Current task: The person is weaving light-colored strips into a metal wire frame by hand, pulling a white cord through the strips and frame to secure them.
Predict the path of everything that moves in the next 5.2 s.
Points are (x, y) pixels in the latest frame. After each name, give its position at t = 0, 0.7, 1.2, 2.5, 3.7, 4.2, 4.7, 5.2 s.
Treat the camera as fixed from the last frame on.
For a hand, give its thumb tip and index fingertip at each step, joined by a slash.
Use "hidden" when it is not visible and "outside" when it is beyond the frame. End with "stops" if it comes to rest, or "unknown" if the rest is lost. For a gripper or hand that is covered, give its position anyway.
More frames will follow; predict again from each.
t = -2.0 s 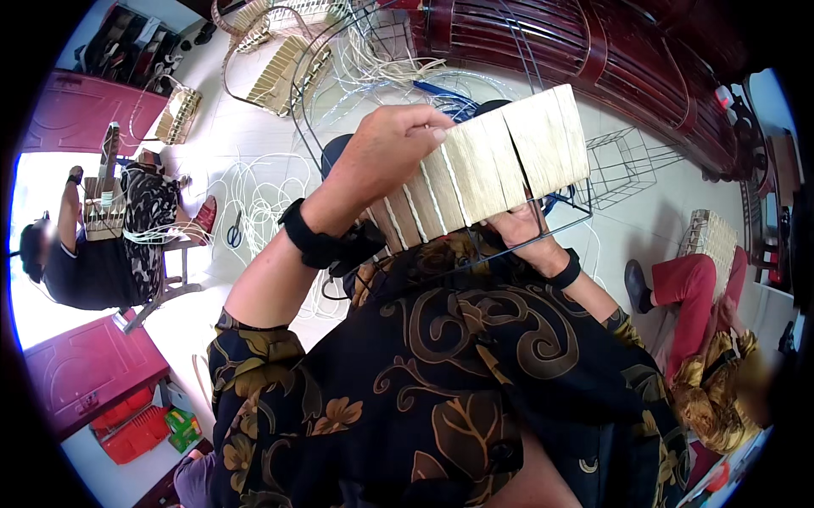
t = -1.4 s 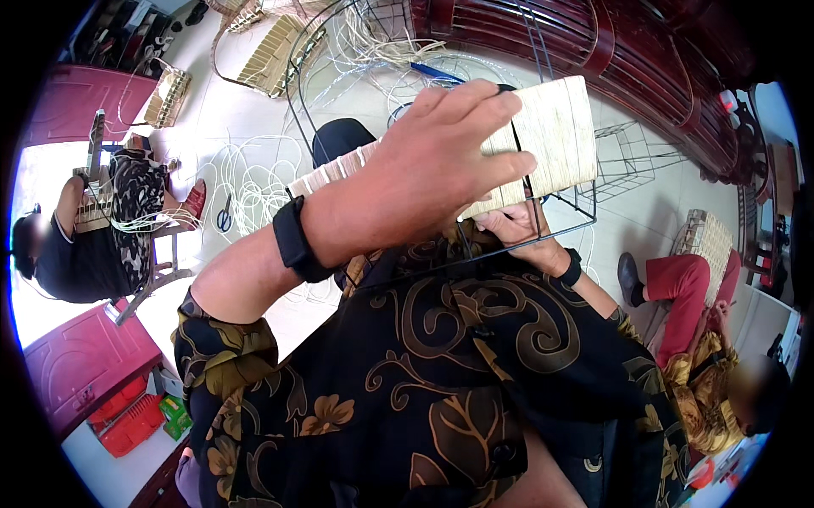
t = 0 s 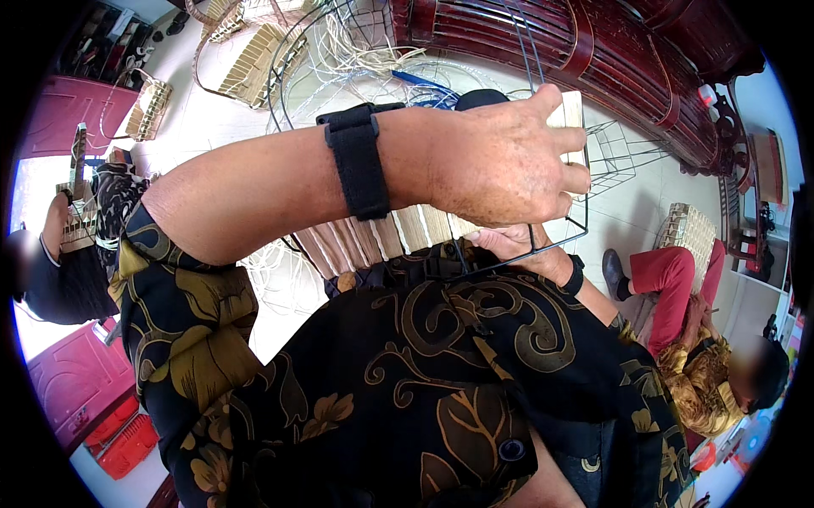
wire basket frame with woven light strips: (439, 222) (445, 190) (444, 186) (438, 185) (445, 194) (430, 205) stops
left hand: (522, 208)/(536, 194) (413, 147)/(421, 131) (426, 140)/(426, 149) (425, 133)/(430, 144) (438, 142)/(439, 146) (444, 144)/(446, 146) (450, 139)/(449, 152) (451, 140)/(452, 145)
right hand: (467, 236)/(456, 221) (460, 232)/(447, 211) (512, 257)/(506, 234) (494, 228)/(489, 171) (542, 131)/(528, 95) (471, 149)/(470, 130) (472, 142)/(483, 135) (482, 142)/(476, 121)

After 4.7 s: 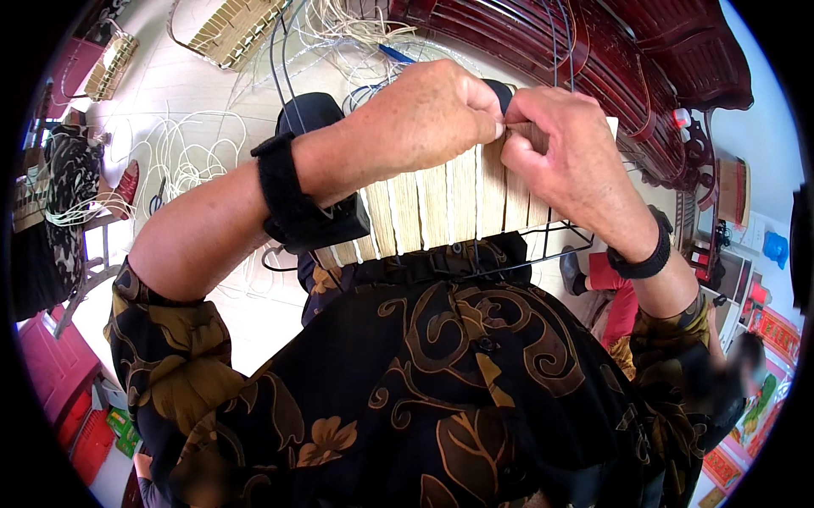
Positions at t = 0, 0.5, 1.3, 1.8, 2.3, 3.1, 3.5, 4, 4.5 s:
wire basket frame with woven light strips: (460, 193) (461, 190) (485, 176) (478, 170) (487, 172) (480, 154) (538, 173) (483, 187) (470, 182)
white cord: hidden hidden hidden hidden (487, 230) (525, 222) (552, 217) (547, 161) (536, 76)
left hand: (492, 128)/(483, 140) (491, 128)/(485, 133) (476, 117)/(449, 141) (486, 120)/(460, 146) (479, 128)/(470, 113) (491, 250)/(503, 241) (514, 192)/(523, 187) (498, 123)/(495, 117) (502, 114)/(495, 120)
right hand: (519, 136)/(528, 130) (533, 138)/(528, 115) (561, 290)/(534, 271) (483, 212)/(468, 188) (495, 238)/(468, 240) (497, 261)/(481, 246) (558, 294)/(546, 256) (551, 201)/(542, 180) (571, 71)/(569, 72)

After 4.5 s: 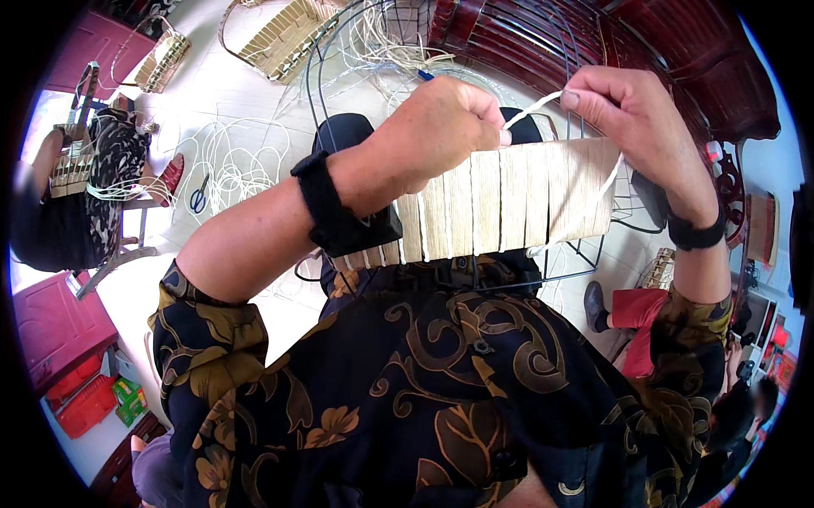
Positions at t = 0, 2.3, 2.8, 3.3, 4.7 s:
wire basket frame with woven light strips: (473, 203) (484, 205) (489, 207) (490, 206) (482, 202)
white cord: (537, 104) (517, 153) (579, 115) (484, 142) (513, 161)
left hand: (506, 141)/(499, 147) (514, 147)/(492, 160) (509, 147)/(482, 162) (518, 148)/(487, 165) (508, 141)/(477, 162)
right hand: (569, 98)/(571, 99) (607, 68)/(593, 55) (560, 207)/(546, 191) (646, 27)/(650, 16) (518, 195)/(556, 198)

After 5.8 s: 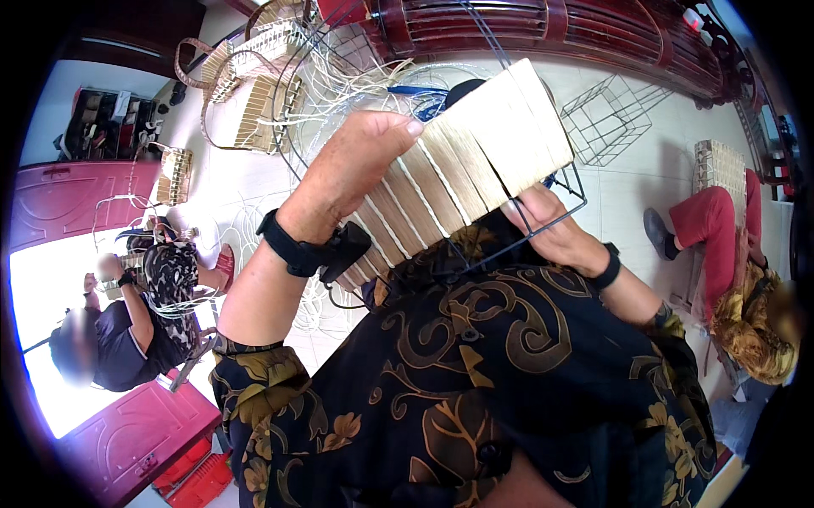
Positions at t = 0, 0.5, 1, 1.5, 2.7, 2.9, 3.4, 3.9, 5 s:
wire basket frame with woven light strips: (445, 171) (450, 175) (448, 179) (452, 174) (454, 177) (453, 173) (463, 163) (458, 145) (479, 162)
white cord: (333, 108) (305, 122) (312, 126) (310, 123) (307, 120) hidden hidden hidden (496, 221)
left hand: (420, 123)/(427, 148) (420, 127)/(418, 158) (427, 125)/(423, 150) (421, 128)/(420, 153) (427, 134)/(427, 148) (426, 136)/(421, 129) (466, 216)/(471, 199) (482, 209)/(497, 190) (478, 198)/(491, 187)
right hand: (507, 212)/(489, 177) (480, 193)/(465, 153) (481, 182)/(468, 152) (499, 187)/(481, 171) (487, 205)/(477, 200) (489, 211)/(484, 204) (490, 225)/(489, 218) (491, 231)/(483, 217) (495, 235)/(483, 230)

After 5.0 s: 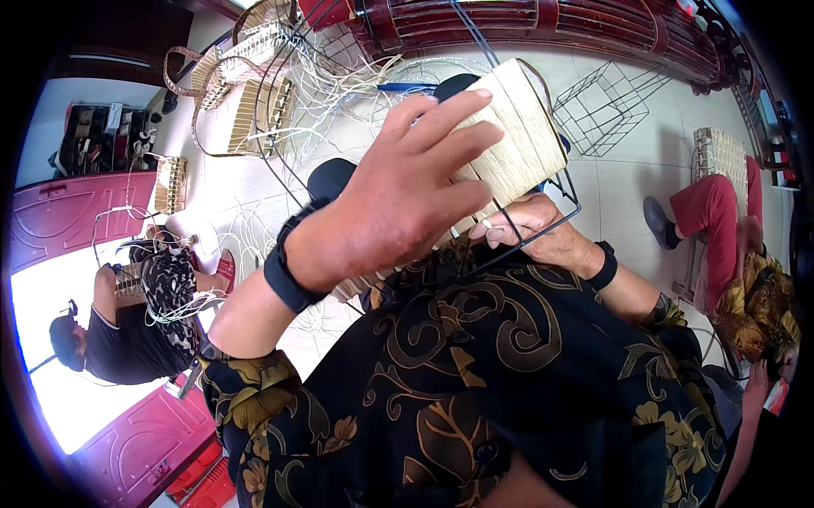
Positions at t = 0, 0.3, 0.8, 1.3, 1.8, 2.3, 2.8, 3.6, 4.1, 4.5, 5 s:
wire basket frame with woven light strips: (464, 165) (442, 155) (445, 157) (439, 149) (438, 149) (429, 150) (411, 180) (442, 186) (420, 183) stops
white cord: (486, 225) (481, 228) hidden hidden hidden (494, 217) (490, 225) (570, 105) (506, 224) (528, 211) (611, 190)
left hand: (463, 206)/(476, 194) (457, 234)/(459, 218) (460, 224)/(463, 217) (463, 230)/(467, 214) (468, 238)/(469, 216) (468, 231)/(470, 212) (455, 218)/(461, 210) (418, 158)/(414, 153) (399, 129)/(386, 142) (402, 119)/(388, 127) (417, 119)/(421, 138)
right hand: (485, 240)/(473, 234) (481, 242)/(467, 235) (479, 243)/(472, 229) (476, 246)/(474, 234) (482, 249)/(480, 240) (546, 264)/(508, 218) (497, 239)/(503, 228) (696, 76)/(703, 76) (550, 206)/(557, 170) (589, 216)/(580, 209) unknown

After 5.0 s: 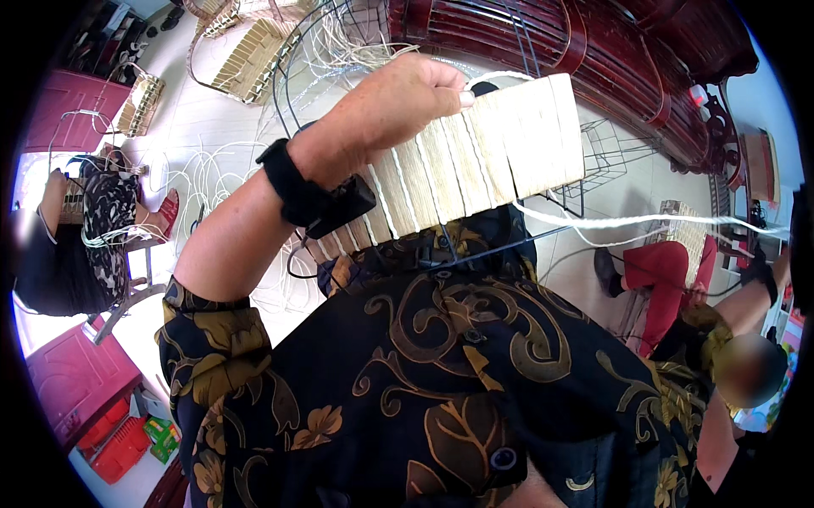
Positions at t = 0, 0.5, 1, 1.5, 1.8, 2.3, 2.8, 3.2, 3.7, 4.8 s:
wire basket frame with woven light strips: (452, 165) (448, 162) (453, 164) (453, 171) (447, 183) (449, 180) (450, 181) (451, 173) stops
white cord: (598, 224) (531, 215) (593, 224) (486, 158) (479, 97) (480, 106) (480, 108) (481, 139) (467, 86) (480, 81)
left hand: (471, 101)/(464, 120) (465, 97)/(458, 121) (465, 102)/(463, 118) (470, 103)/(474, 113) (472, 110)/(474, 116) (465, 119)/(470, 119) (460, 125)/(460, 134) (473, 111)/(463, 122) (463, 105)/(458, 120) (474, 109)/(470, 117)
right hand: (750, 187)/(752, 181) (549, 234)/(564, 228) (777, 196)/(781, 189) (537, 81)/(518, 50) (485, 105)/(466, 87) (483, 94)/(484, 89) (484, 93)/(484, 90) (478, 87)/(480, 83) (489, 113)/(484, 105) (504, 114)/(502, 107)

